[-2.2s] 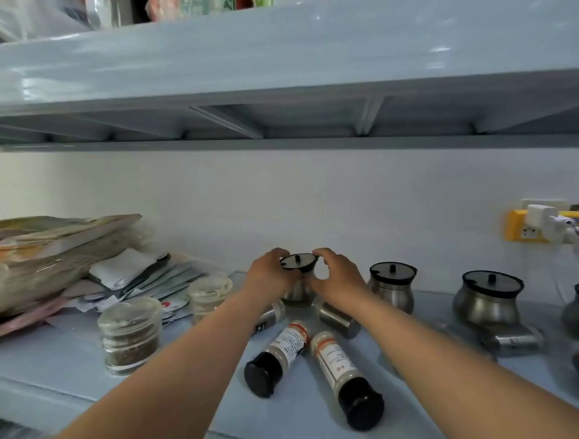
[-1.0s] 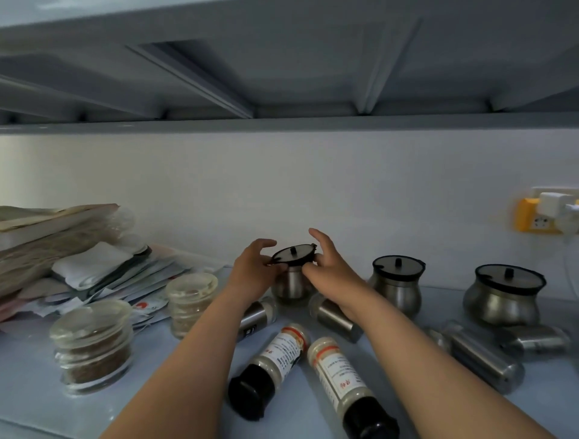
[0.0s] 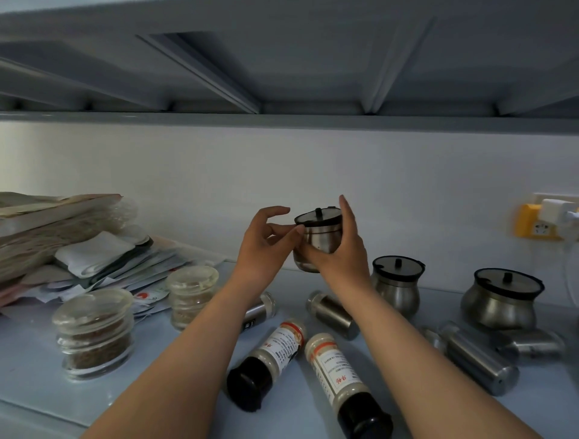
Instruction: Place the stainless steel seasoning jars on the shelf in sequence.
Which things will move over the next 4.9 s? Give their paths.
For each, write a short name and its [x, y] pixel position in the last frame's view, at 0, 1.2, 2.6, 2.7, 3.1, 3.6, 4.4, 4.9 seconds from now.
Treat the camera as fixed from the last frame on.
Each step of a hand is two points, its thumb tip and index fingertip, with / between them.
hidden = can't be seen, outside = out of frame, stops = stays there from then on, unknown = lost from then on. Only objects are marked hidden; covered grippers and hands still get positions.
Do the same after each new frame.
round steel seasoning jar with black lid: [318, 239] [298, 224] [291, 268] [290, 269] [286, 270] [287, 270] stops
left hand: [300, 226]/[292, 211] [308, 240]/[294, 218] [308, 288]/[283, 285] [305, 290]/[281, 285] [282, 279]/[268, 275] [290, 281]/[271, 274] [277, 232]/[280, 225] [373, 257]/[383, 232]
right hand: [293, 240]/[337, 193] [309, 228]/[315, 208] [307, 254]/[302, 277] [306, 255]/[304, 279] [305, 257]/[301, 283] [303, 258]/[302, 289] [311, 236]/[310, 240] [397, 252]/[400, 238]

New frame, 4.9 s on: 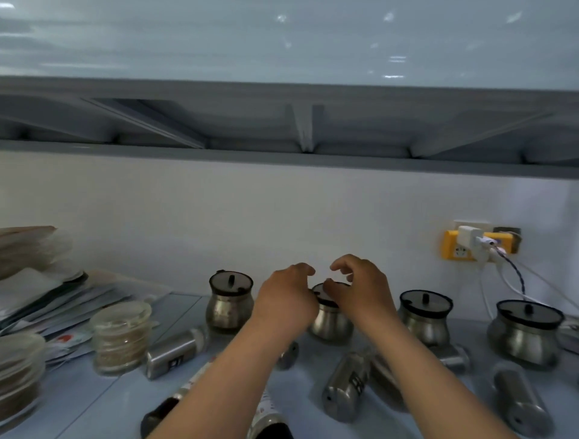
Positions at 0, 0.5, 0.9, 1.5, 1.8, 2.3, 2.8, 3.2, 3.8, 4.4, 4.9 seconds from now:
round steel seasoning jar with black lid: [331, 314] [332, 311] [332, 310] [349, 282] [346, 281] [347, 279] [322, 262] [330, 269] [323, 294] [317, 311] [318, 312]
left hand: [301, 285]/[313, 261] [313, 304]/[320, 295] [314, 302]/[319, 290] [313, 271]/[307, 262] [328, 276]/[309, 247] [352, 308]/[343, 275] [338, 286]/[311, 256] [333, 301]/[311, 264] [310, 312]/[316, 305] [306, 320]/[303, 329] [303, 313]/[296, 327]
right hand: [325, 279]/[328, 266] [329, 305]/[344, 273] [327, 306]/[339, 266] [330, 268]/[363, 232] [336, 263]/[369, 228] [350, 251]/[364, 221] [316, 273]/[334, 251] [318, 285]/[342, 251] [318, 298]/[326, 279] [313, 309]/[318, 316] [337, 289]/[338, 274]

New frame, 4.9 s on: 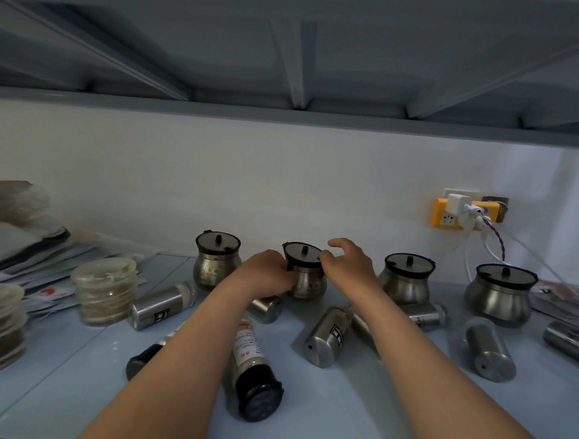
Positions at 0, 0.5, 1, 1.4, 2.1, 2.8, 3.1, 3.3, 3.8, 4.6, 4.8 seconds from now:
round steel seasoning jar with black lid: [304, 271] [305, 268] [305, 267] [319, 271] stops
round steel seasoning jar with black lid: [405, 280] [405, 280] [405, 280] [405, 280] [405, 280] [408, 278] [412, 271] [423, 263] [432, 256] [416, 237] [419, 237]
left hand: [290, 272]/[282, 285] [288, 270]/[283, 284] [290, 268]/[285, 281] [332, 227]/[331, 234] [422, 253]/[397, 232] [402, 250]/[403, 250] [401, 244]/[400, 241] [409, 238]/[410, 234] [435, 265]/[419, 232] [450, 267]/[434, 232] [449, 270]/[425, 235]
right hand: [324, 249]/[326, 236] [328, 242]/[321, 237] [328, 243]/[321, 254] [357, 222]/[351, 218] [435, 252]/[437, 242] [409, 275]/[420, 243] [410, 269]/[429, 224] [413, 260]/[443, 218] [437, 242]/[473, 205] [413, 254]/[426, 227] [412, 255]/[441, 228]

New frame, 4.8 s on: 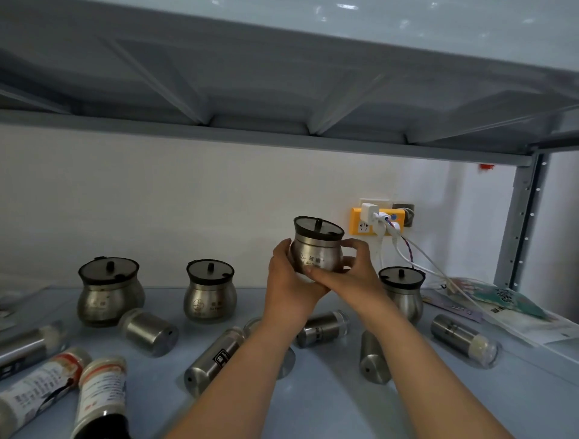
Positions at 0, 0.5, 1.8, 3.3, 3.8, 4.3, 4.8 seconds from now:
round steel seasoning jar with black lid: [317, 247] [315, 250] [307, 288] stops
left hand: [338, 278]/[311, 246] [331, 277]/[311, 252] [298, 298]/[307, 299] [284, 274]/[294, 280] [364, 261]/[366, 251] [396, 266]/[389, 262] [397, 264]/[394, 259]
right hand: [305, 266]/[335, 237] [308, 266]/[336, 232] [302, 295]/[309, 300] [347, 253]/[334, 268] [391, 262]/[407, 249] [390, 288]/[415, 255] [385, 286]/[414, 258]

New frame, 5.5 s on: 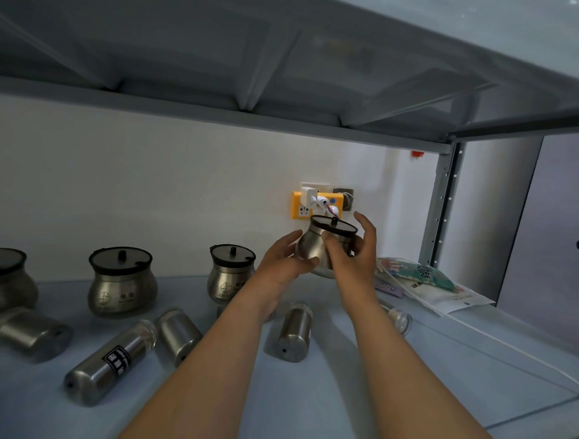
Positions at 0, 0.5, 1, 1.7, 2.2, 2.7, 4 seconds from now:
round steel seasoning jar with black lid: [327, 245] [321, 243] [312, 239] [315, 247] [308, 267] [312, 268] [316, 271]
left hand: [318, 263]/[304, 233] [335, 259]/[318, 233] [330, 265]/[299, 234] [307, 272]/[317, 256] [299, 282]/[315, 279] [306, 270]/[319, 277] [181, 218]/[209, 196]
right hand: [323, 235]/[350, 209] [334, 230]/[344, 213] [299, 251]/[324, 240] [297, 264]/[316, 247] [298, 282]/[318, 265] [298, 286]/[314, 274] [184, 242]/[164, 236]

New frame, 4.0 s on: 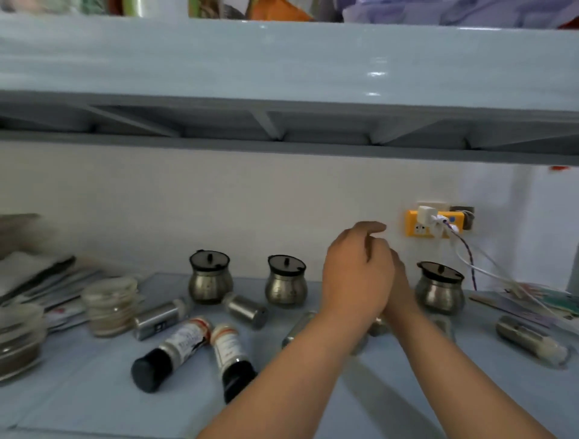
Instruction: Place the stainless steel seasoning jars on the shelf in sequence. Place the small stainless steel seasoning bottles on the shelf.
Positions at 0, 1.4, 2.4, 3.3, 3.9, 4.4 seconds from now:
small steel shaker bottle with black label: [161, 318] hidden [183, 293] [185, 280] [181, 294] [182, 295]
left hand: [373, 239]/[389, 223] [188, 319]/[199, 286] [189, 274]/[178, 258] [184, 279]/[187, 269] [172, 296]/[179, 280] [178, 301]/[174, 281]
right hand: [358, 255]/[342, 250] [190, 285]/[188, 278] [193, 302]/[189, 277] [190, 288]/[189, 279] [197, 282]/[185, 289] [200, 276]/[185, 289]

